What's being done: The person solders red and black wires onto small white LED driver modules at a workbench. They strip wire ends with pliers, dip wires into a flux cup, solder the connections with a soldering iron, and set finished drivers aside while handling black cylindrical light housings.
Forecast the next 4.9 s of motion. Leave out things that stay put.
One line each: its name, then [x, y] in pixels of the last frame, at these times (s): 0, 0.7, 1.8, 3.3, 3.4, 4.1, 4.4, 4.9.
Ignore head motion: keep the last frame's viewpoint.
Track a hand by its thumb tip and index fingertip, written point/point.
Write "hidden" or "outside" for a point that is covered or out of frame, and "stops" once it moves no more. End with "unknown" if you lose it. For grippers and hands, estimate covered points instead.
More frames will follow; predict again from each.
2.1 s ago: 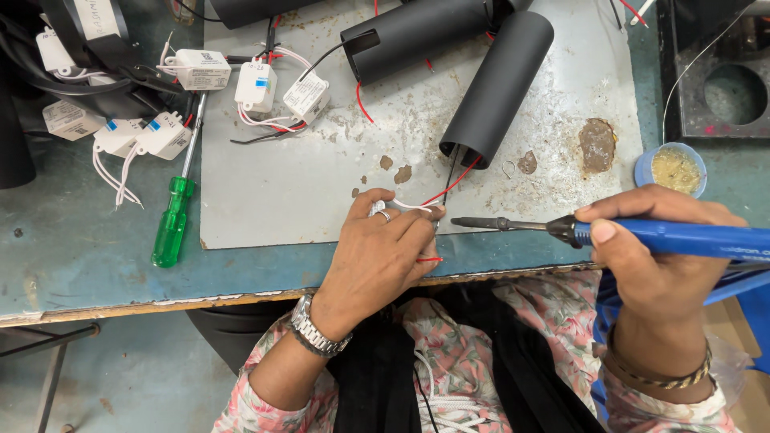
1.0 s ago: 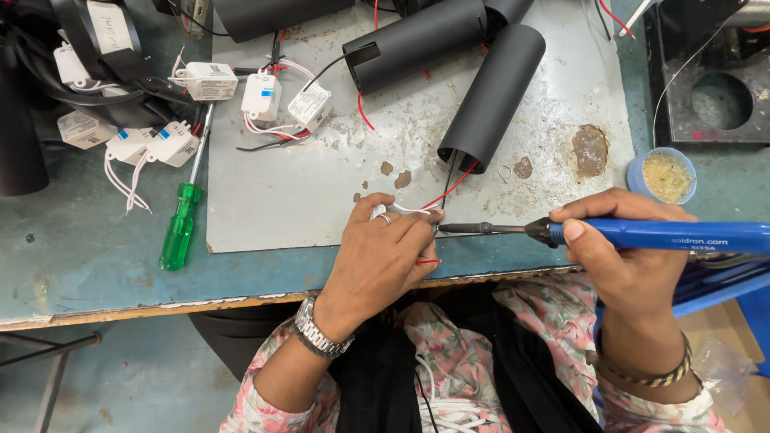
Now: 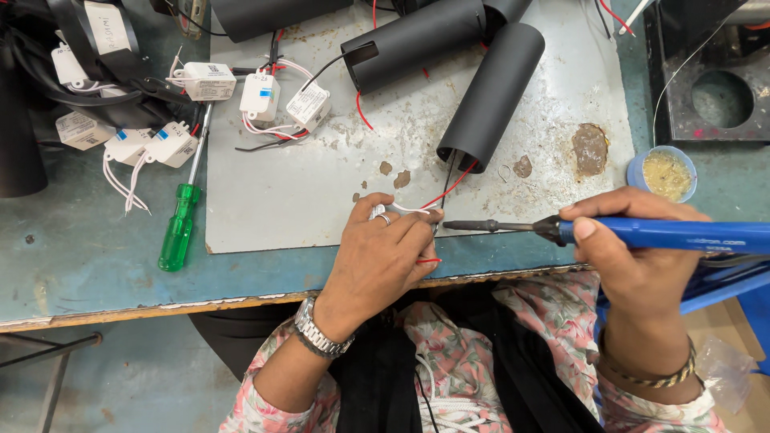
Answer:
blue soldering iron: [590, 231] [588, 234] [656, 197] [488, 163] [486, 162] [485, 169] [482, 170] [575, 186]
white LED driver module: [378, 213] [380, 213] [378, 213] [368, 224] [348, 198] [343, 159] [339, 207] [337, 197]
left hand: [434, 258]/[423, 245] [435, 260]/[424, 246] [434, 260]/[425, 245] [401, 275]/[398, 275] [393, 248]/[388, 245] [380, 180]/[388, 173] [410, 243]/[411, 236] [402, 229]/[397, 227]
right hand: [580, 215]/[576, 214] [572, 222]/[570, 210] [665, 216]/[665, 190] [468, 203]/[478, 183] [467, 203]/[475, 182] [461, 206]/[468, 183] [461, 206]/[467, 184] [524, 224]/[552, 205]

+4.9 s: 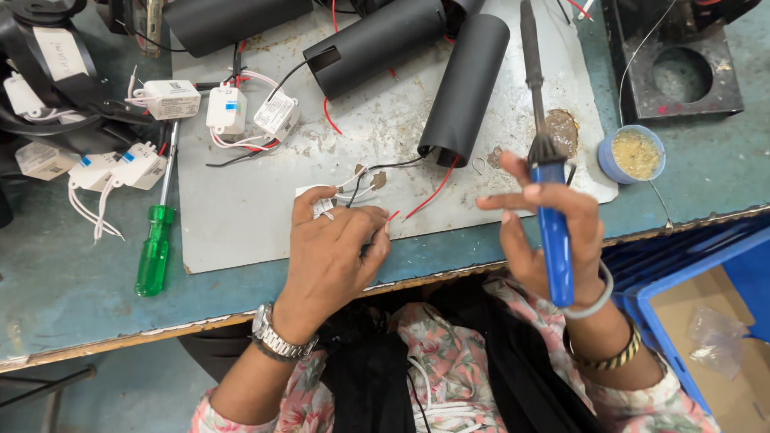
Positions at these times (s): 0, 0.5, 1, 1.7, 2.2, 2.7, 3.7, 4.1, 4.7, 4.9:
blue soldering iron: [547, 168] [502, 209] [506, 211] [494, 176] [481, 181] [566, 189] [547, 223] [526, 260] stops
white LED driver module: [315, 202] [319, 200] [320, 198] [323, 193] [321, 196] [327, 225] [359, 216] stops
left hand: [384, 228]/[378, 227] [391, 225]/[384, 226] [394, 222]/[384, 226] [397, 220]/[389, 220] [392, 221]/[387, 219] [400, 238]/[392, 240] [429, 250]/[410, 256] [424, 246]/[412, 257] [427, 249]/[414, 261] [427, 249]/[413, 266]
right hand: [503, 211]/[527, 189] [488, 236]/[475, 234] [490, 252]/[483, 239] [470, 238]/[474, 210] [473, 245]/[465, 215] [498, 277]/[567, 204] [460, 297]/[521, 275] [447, 307]/[496, 250] [444, 304]/[490, 266] [442, 303]/[487, 262]

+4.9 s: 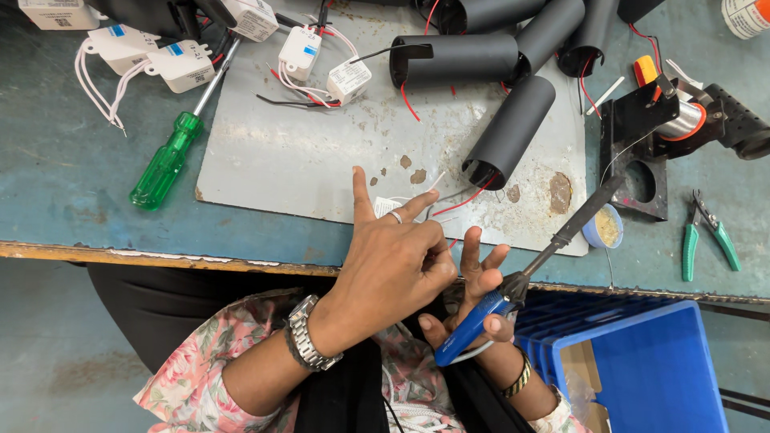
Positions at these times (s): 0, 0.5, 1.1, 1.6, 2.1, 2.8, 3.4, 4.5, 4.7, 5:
blue soldering iron: [511, 289] [500, 287] [491, 286] [577, 257] [556, 249] [542, 257] [613, 281] [684, 333] [619, 307] [510, 230]
white LED driver module: [389, 209] [391, 210] [387, 213] [390, 210] [394, 211] [397, 213] [380, 203] [364, 205] [367, 196] [364, 184]
left hand: [445, 254]/[429, 265] [447, 255]/[432, 262] [444, 249]/[429, 260] [445, 255]/[431, 261] [450, 254]/[437, 255] [454, 254]/[441, 258] [434, 238]/[422, 247] [418, 248]/[412, 249] [415, 238]/[412, 237] [410, 236]/[404, 234]
right hand: [419, 312]/[492, 280] [416, 312]/[485, 276] [414, 313]/[462, 316] [514, 336]/[589, 285] [529, 325]/[577, 264] [498, 330]/[557, 276] [606, 346]/[638, 285] [590, 334]/[647, 336] [551, 317]/[599, 318] [470, 254]/[502, 242]

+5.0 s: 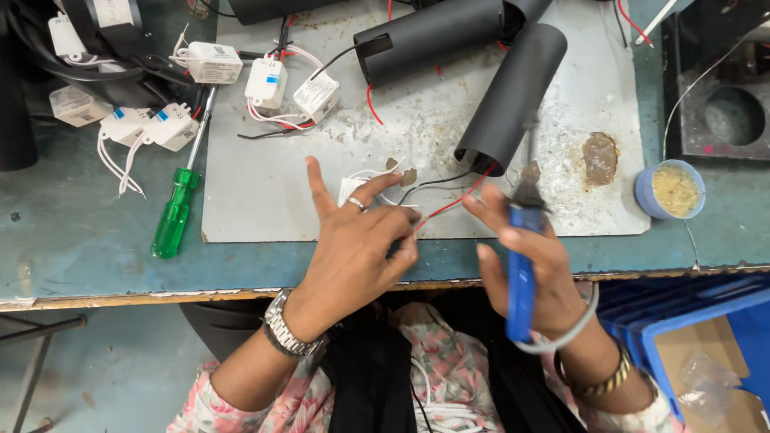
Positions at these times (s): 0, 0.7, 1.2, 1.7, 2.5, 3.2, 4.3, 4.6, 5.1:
blue soldering iron: [526, 216] [500, 192] [603, 240] [698, 288] [669, 243] [665, 198] [701, 205] [689, 251] [591, 283]
white LED driver module: [354, 192] [384, 169] [379, 177] stops
left hand: [412, 238]/[405, 238] [411, 241]/[423, 230] [408, 243]/[403, 244] [409, 244]/[406, 244] [416, 242]/[403, 245] [421, 240]/[424, 232] [420, 246]/[428, 230] [417, 241]/[434, 226] [414, 242]/[409, 243]
right hand: [487, 247]/[509, 234] [480, 231]/[473, 212] [542, 258]/[577, 256] [668, 335]/[696, 303] [672, 227]/[663, 227] [662, 182]/[650, 183] [738, 193]/[716, 197] [735, 262]/[714, 258] [598, 279]/[614, 268]

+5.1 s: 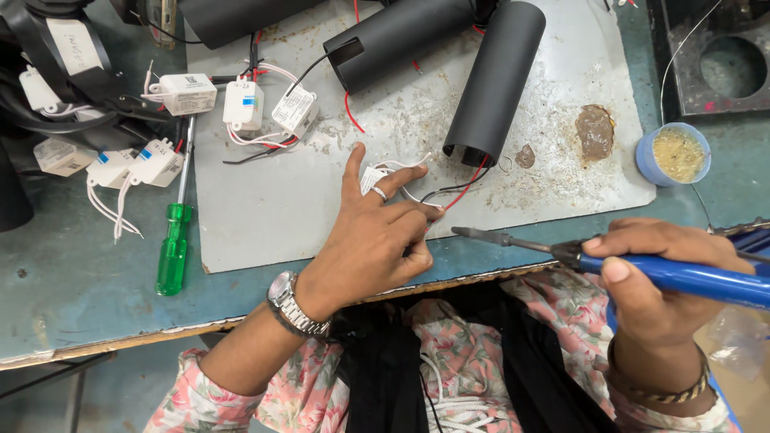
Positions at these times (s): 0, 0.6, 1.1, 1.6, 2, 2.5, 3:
blue soldering iron: [602, 261] [567, 267] [566, 267] [561, 263] [562, 262] [592, 260] [594, 260]
right hand: [608, 256]/[623, 242] [560, 262]/[581, 269] [559, 259]/[564, 256] [549, 254]/[549, 243] [555, 253]/[557, 245] [586, 250]/[594, 235] [591, 248]/[595, 233]

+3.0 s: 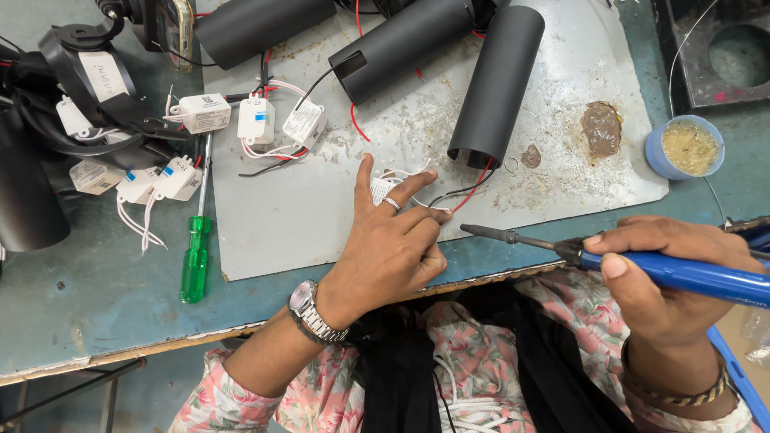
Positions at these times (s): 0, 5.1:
blue soldering iron: [608, 260] outside
left hand: [432, 245]/[429, 238] outside
right hand: [603, 248]/[607, 232] outside

